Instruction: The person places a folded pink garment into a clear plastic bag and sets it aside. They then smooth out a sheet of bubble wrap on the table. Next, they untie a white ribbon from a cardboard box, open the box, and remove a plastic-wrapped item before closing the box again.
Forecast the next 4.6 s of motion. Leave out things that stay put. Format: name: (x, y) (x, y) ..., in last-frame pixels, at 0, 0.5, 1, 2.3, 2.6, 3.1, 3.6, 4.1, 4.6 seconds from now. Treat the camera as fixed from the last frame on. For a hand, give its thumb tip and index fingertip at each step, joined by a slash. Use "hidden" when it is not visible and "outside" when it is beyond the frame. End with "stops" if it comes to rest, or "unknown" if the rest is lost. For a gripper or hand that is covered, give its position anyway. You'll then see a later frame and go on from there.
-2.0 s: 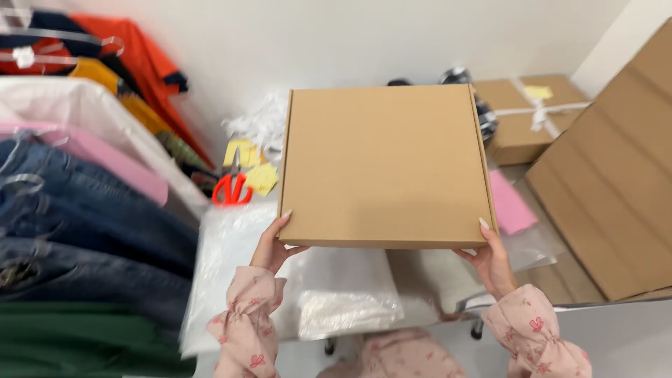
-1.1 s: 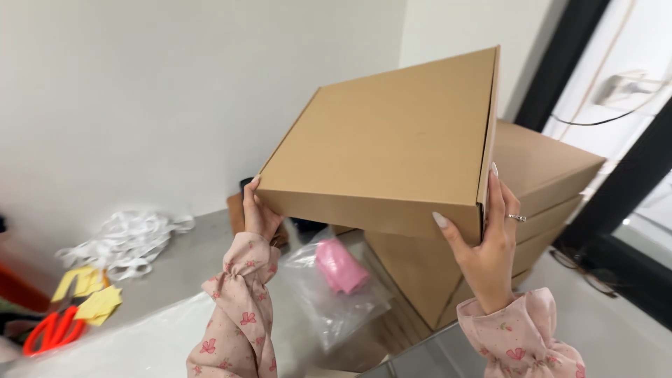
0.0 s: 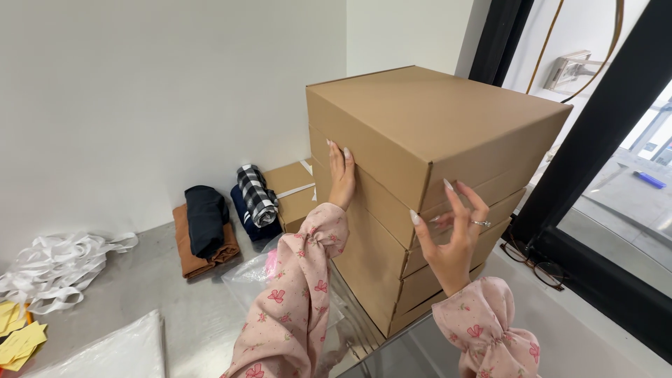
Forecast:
plain brown cardboard box: (433, 124) (323, 168) stops
folded pink garment: (271, 262) (271, 262) (271, 262) (271, 262) (271, 262) (271, 262) (271, 262) (253, 293) (243, 332)
single clear plastic bag: (255, 283) (255, 283) (255, 283) (255, 283) (255, 283) (255, 283) (255, 283) (207, 289) (214, 317)
left hand: (348, 151)/(334, 140) (351, 154)/(333, 144) (298, 180)/(290, 165) outside outside outside (155, 354)/(167, 353) (217, 326)/(221, 327) (245, 343)/(236, 352)
right hand: (415, 214)/(449, 187) (418, 211)/(451, 185) (407, 221)/(421, 205) (183, 366)/(201, 345) (191, 375)/outside (196, 366)/(208, 373) (281, 325)/(277, 286) (287, 286)/(288, 276) (302, 315)/(311, 300)

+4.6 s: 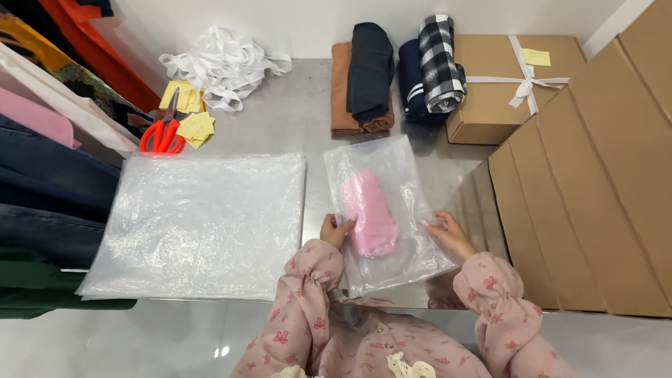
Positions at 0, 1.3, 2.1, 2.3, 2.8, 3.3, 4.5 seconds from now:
folded pink garment: (369, 214) (317, 195) (209, 200) (211, 201) (211, 201) (211, 201) (219, 184)
single clear plastic bag: (386, 215) (391, 194) (268, 216) (249, 210) (241, 209) (231, 212) (240, 184)
left hand: (357, 217)/(344, 218) (314, 196)/(299, 194) (250, 195)/(228, 187) (315, 198)/(313, 195) (317, 203)/(315, 204) (282, 195)/(280, 194) (218, 196)/(218, 192)
right hand: (424, 225)/(435, 214) (469, 184)/(466, 185) (350, 193)/(350, 196) (322, 209)/(326, 213) (320, 213)/(328, 222) (341, 190)/(330, 188) (222, 184)/(232, 188)

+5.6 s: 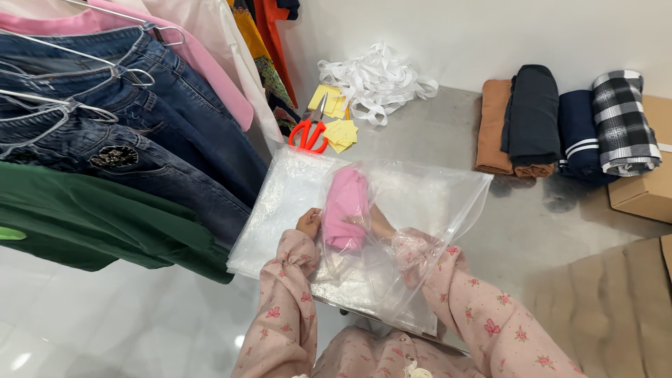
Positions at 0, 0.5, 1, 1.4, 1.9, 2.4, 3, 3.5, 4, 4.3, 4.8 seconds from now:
folded pink garment: (345, 208) (428, 206) (565, 243) (552, 242) (534, 243) (510, 240) (517, 251) (530, 245) (498, 195) (514, 147) (512, 98)
single clear plastic bag: (397, 229) (418, 243) (420, 236) (443, 229) stops
left hand: (321, 214)/(325, 212) (321, 208)/(325, 209) (328, 200)/(313, 189) (390, 200)/(376, 179) (509, 226)/(482, 217) (516, 213)/(486, 219) (518, 217)/(496, 222) (556, 235)/(515, 234) (516, 186)/(482, 181) (503, 137)/(489, 140) (505, 93)/(484, 95)
right hand: (338, 222)/(345, 208) (432, 201)/(453, 192) (572, 257)/(588, 246) (552, 255)/(579, 249) (544, 250)/(546, 244) (516, 251)/(535, 232) (520, 249)/(521, 253) (537, 248)/(545, 254) (504, 204)/(515, 185) (517, 141)/(543, 130) (511, 98)/(527, 84)

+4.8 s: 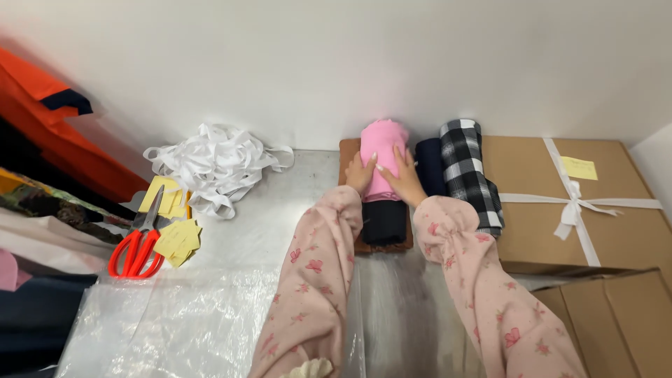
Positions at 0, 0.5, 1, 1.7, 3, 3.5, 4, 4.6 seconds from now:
folded pink garment: (383, 160) (383, 164) (384, 181) stops
single clear plastic bag: (247, 331) (247, 331) (247, 331) (247, 331) (301, 333) (250, 354) (244, 348) (239, 348)
left hand: (379, 151)/(365, 149) (372, 166)/(357, 163) (351, 218)/(348, 209) (195, 337)/(213, 328) (170, 347)/(182, 357) outside outside outside/(166, 367)
right hand: (378, 166)/(394, 144) (392, 170)/(401, 149) (455, 228)/(449, 215) (433, 330)/(424, 337) (401, 352)/(410, 355) outside outside outside/(353, 377)

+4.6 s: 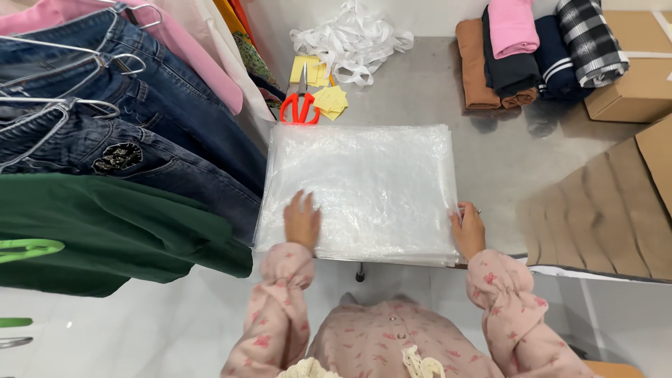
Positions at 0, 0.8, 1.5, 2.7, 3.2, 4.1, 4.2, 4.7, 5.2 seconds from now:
left hand: (319, 209)/(312, 194) (308, 207)/(295, 196) (286, 208)/(278, 192) (309, 175)/(296, 163) (302, 176)/(295, 164) (387, 180)/(380, 162) (413, 185)/(413, 168) (299, 151)/(289, 139) (302, 153)/(292, 141)
right hand: (452, 214)/(459, 206) (318, 221)/(312, 204) (418, 209)/(428, 190) (419, 208)/(429, 190) (334, 195)/(327, 175) (408, 169)/(414, 152) (410, 173)/(413, 153) (410, 171)/(413, 155) (339, 173)/(339, 151)

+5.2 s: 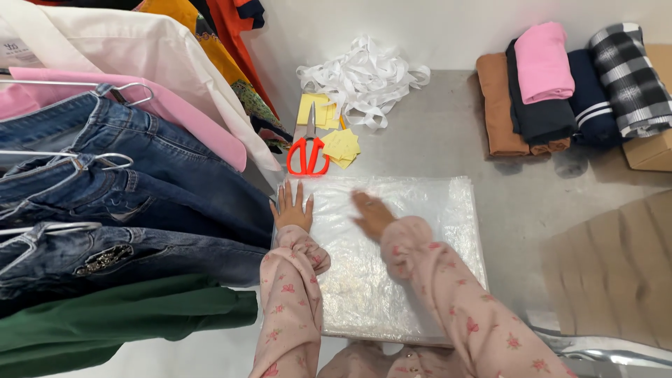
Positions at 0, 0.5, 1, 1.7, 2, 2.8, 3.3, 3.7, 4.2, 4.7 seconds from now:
stack of clear plastic bags: (378, 255) (378, 255) (378, 257) (380, 265) (381, 269) (426, 195) (423, 203) (415, 190) (412, 194) (377, 266)
left hand: (311, 197)/(300, 182) (307, 202)/(287, 184) (293, 216)/(279, 207) (299, 223)/(278, 227) (308, 230)/(293, 227) (303, 182)/(297, 199) (311, 185)/(307, 194) (316, 188)/(306, 194) (301, 190)/(298, 196) (296, 237)/(288, 237)
right hand: (352, 221)/(351, 196) (441, 201)/(458, 178) (460, 230)/(476, 221) (458, 234)/(478, 233) (450, 238)/(459, 233) (499, 207)/(501, 213) (488, 207)/(488, 214) (487, 197)/(490, 206) (487, 201)/(490, 200) (460, 239)/(466, 240)

